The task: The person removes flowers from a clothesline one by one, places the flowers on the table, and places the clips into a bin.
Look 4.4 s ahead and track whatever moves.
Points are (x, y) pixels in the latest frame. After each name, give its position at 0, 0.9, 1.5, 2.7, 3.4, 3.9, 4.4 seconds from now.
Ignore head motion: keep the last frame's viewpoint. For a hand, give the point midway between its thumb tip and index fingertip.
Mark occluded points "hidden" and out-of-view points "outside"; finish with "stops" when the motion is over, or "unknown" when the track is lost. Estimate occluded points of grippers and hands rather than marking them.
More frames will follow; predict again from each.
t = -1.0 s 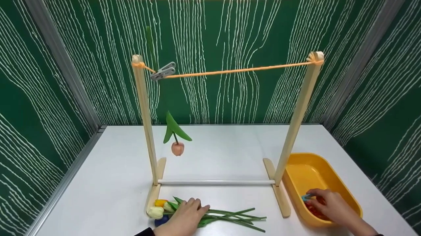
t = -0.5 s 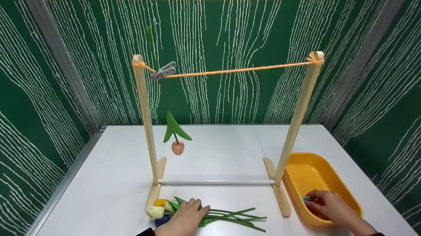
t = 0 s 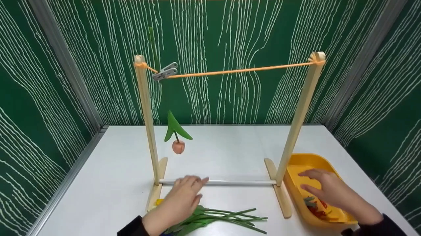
pink tulip: (170, 114) (169, 111) (167, 110) (174, 117) (192, 143) (193, 175) (194, 201)
gray clothespin: (165, 72) (165, 72) (164, 73) (194, 58) (307, 91) (333, 148) (317, 185)
left hand: (214, 186) (174, 98) (178, 95) (186, 110) (203, 140) (209, 169) (214, 198)
right hand: (306, 180) (216, 71) (176, 75) (211, 58) (323, 96) (348, 150) (330, 186)

